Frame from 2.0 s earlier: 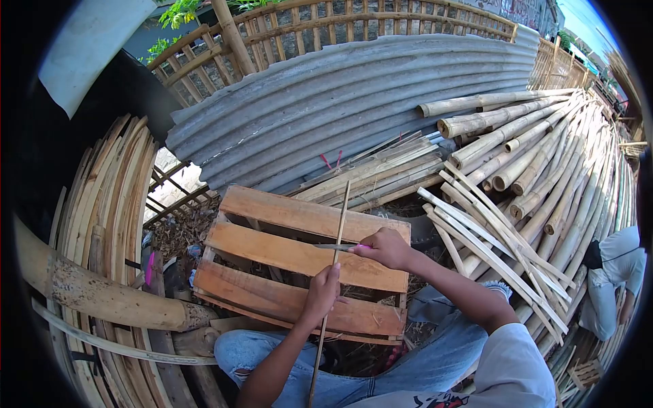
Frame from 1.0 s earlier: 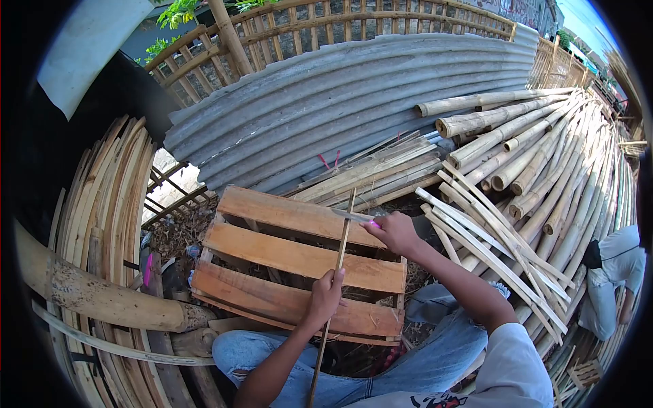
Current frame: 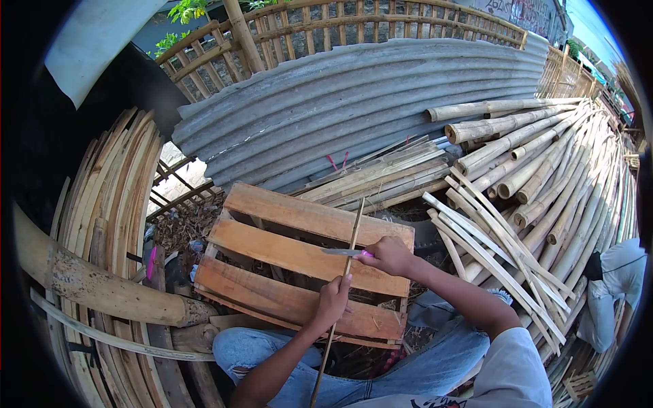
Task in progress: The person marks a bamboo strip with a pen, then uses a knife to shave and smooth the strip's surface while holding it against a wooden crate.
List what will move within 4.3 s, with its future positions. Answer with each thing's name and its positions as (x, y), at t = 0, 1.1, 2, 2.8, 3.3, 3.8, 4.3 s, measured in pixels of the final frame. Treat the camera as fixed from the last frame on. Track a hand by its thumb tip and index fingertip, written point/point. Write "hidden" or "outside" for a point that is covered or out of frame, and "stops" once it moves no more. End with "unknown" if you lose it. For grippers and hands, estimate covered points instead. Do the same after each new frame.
thin bamboo strip: (342, 289) (353, 298) (407, 273) (428, 175) (369, 198) (354, 222) (357, 242)
knife with pink handle: (356, 254) (399, 193) (489, 176) (531, 212) (458, 249) (469, 240) (393, 283)
left hand: (348, 275)/(348, 291) (349, 308)/(341, 301) (434, 280)/(429, 272) (448, 208)/(438, 200) (385, 192)/(380, 188) (333, 205)/(335, 198) (351, 213)/(363, 186)
right hand: (358, 258)/(374, 258) (377, 210)/(381, 212) (467, 178)/(465, 180) (524, 189)/(521, 189) (452, 228)/(446, 234) (455, 260)/(462, 253) (383, 315)/(399, 304)

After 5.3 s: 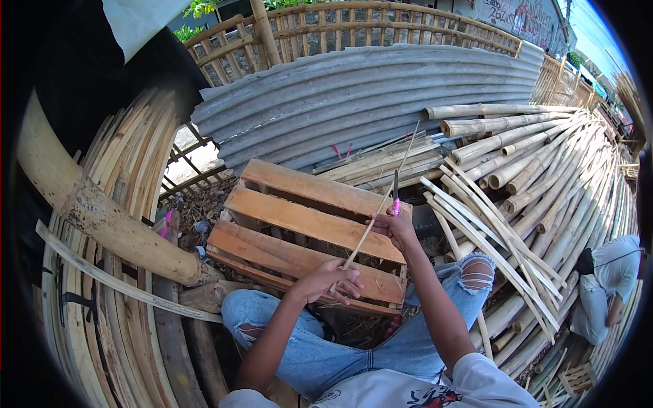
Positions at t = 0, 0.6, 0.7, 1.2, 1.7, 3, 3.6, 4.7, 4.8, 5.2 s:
thin bamboo strip: (379, 211) (376, 220) (378, 216) (378, 215) (381, 222) (369, 231) (371, 223) (379, 219) stops
knife with pink handle: (396, 199) (391, 231) (384, 245) (374, 262) (376, 251) (363, 278) (358, 292) (368, 289) (382, 261) (381, 264)
left hand: (357, 272)/(356, 272) (363, 287)/(364, 286) (365, 292)/(367, 289) (352, 290)/(360, 288) (347, 282)/(366, 290) (360, 294)/(359, 292) (362, 300)/(361, 296) (363, 302)/(360, 300) stops
right hand: (375, 215)/(390, 213) (391, 230)/(397, 247) (382, 246)/(393, 260) (379, 264)/(387, 274) (364, 263)/(374, 268) (365, 279)/(375, 289) (365, 294)/(378, 302) (369, 290)/(385, 293) (381, 264)/(394, 272) (381, 268)/(396, 274)

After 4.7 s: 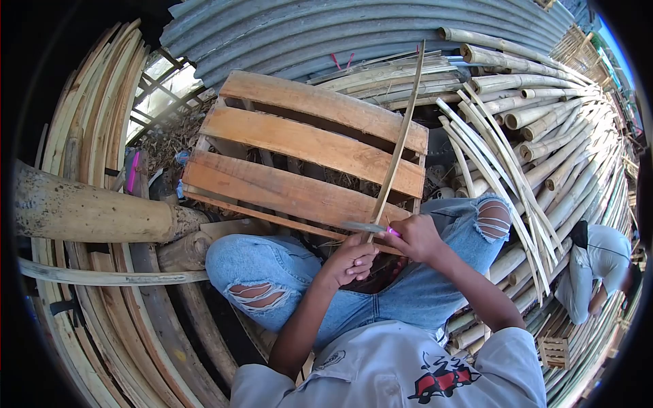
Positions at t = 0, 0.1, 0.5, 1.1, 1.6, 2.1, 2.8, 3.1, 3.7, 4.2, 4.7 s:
knife with pink handle: (382, 231) (399, 196) (397, 199) (373, 240) (384, 218) (396, 188) (413, 154) (399, 186) (416, 139) (419, 128) (387, 215)
left hand: (377, 248)/(373, 246) (376, 248)/(373, 244) (376, 248)/(370, 246) (372, 247)/(367, 245) (375, 247)/(369, 245) (377, 248)/(370, 247) (374, 248)/(370, 247) (368, 248)/(364, 245) (373, 247)/(368, 246) (371, 249)/(365, 249) (372, 265)/(364, 268)
right hand: (385, 233)/(401, 236) (398, 200)/(412, 210) (398, 205)/(413, 212) (376, 241)/(389, 248) (387, 218)/(403, 227) (399, 192)/(415, 203) (415, 157)/(426, 173) (401, 189)/(415, 199) (416, 142)/(428, 153) (419, 130)/(430, 141) (390, 218)/(407, 220)

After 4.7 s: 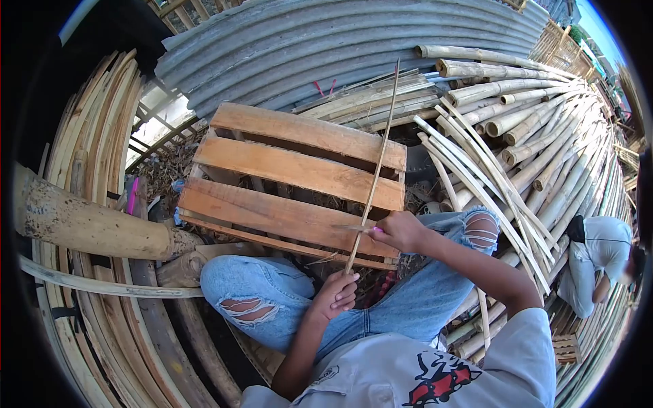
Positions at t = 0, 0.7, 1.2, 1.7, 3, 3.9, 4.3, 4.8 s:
thin bamboo strip: (380, 166) (378, 173) (379, 168) (378, 172) (383, 155) (378, 170) (381, 174) (379, 185)
knife with pink handle: (367, 231) (371, 229) (373, 201) (384, 193) (379, 187) (402, 160) (397, 160) (389, 165)
left hand: (355, 278)/(347, 281) (357, 285)/(349, 286) (356, 273)/(346, 276) (352, 280)/(343, 282) (361, 255)/(353, 257) (351, 279)/(343, 283) (368, 272)/(367, 276) (362, 244)/(371, 252)
right hand: (370, 233)/(388, 234) (373, 225)/(391, 226) (372, 207)/(389, 206) (385, 197)/(400, 208) (381, 189)/(396, 197) (401, 162)/(408, 172) (385, 167)/(383, 175) (375, 178)/(380, 187)

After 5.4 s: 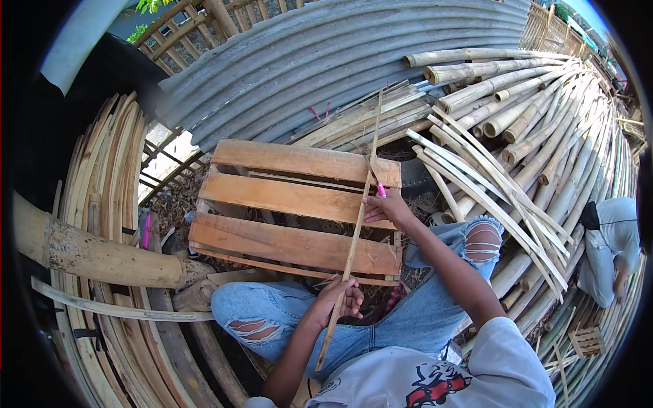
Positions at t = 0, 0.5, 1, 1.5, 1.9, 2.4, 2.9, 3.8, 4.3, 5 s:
thin bamboo strip: (359, 222) (355, 234) (355, 236) (357, 238) (357, 238) (359, 238) (358, 238) (361, 246) stops
knife with pink handle: (379, 185) (367, 202) (361, 251) (367, 241) (370, 238) (383, 213) (381, 213) (403, 183) (391, 201) (384, 208)
left hand: (349, 279)/(354, 284) (349, 253)/(357, 264) (351, 260)/(353, 271) (354, 267)/(351, 275) (355, 269)/(351, 275) (358, 270)/(355, 277) (355, 268)/(352, 275) (357, 277)/(353, 283) stops
right hand: (365, 198)/(366, 203) (360, 218)/(360, 225) (361, 251)/(378, 255) (366, 245)/(385, 246) (369, 241)/(386, 243) (383, 218)/(399, 223) (380, 218)/(398, 225) (401, 188)/(417, 195) (392, 199)/(409, 206) (380, 211)/(400, 219)

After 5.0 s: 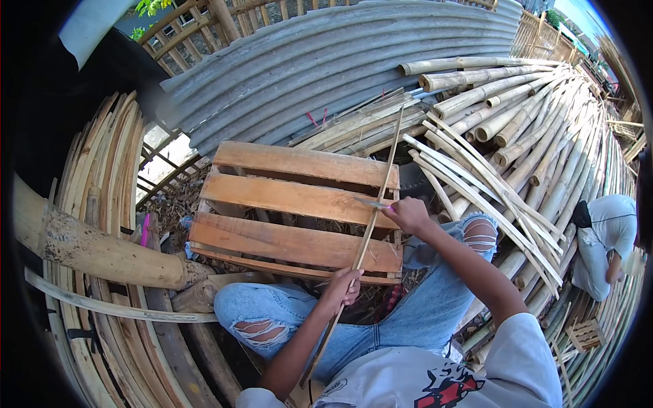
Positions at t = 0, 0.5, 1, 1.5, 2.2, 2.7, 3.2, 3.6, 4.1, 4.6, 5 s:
knife with pink handle: (385, 207) (389, 201) (399, 198) (385, 215) (396, 181) (418, 175) (377, 216) (376, 215) (377, 213) (387, 194) (399, 183)
left hand: (361, 272)/(358, 279) (361, 272)/(360, 280) (363, 278)/(361, 286) (360, 275)/(358, 283) (357, 272)/(357, 282) (347, 272)/(351, 282) (358, 279)/(355, 286) (354, 278)/(347, 283) (354, 282)/(353, 287) (358, 281)/(352, 288) (355, 286)/(350, 294)
right hand: (381, 210)/(400, 218) (387, 204)/(405, 212) (399, 200)/(417, 209) (387, 208)/(404, 215) (395, 182)/(412, 193) (417, 179)/(430, 192) (377, 222)/(396, 227) (376, 219)/(393, 224) (378, 216)/(395, 222) (387, 198)/(400, 207) (396, 185)/(410, 193)

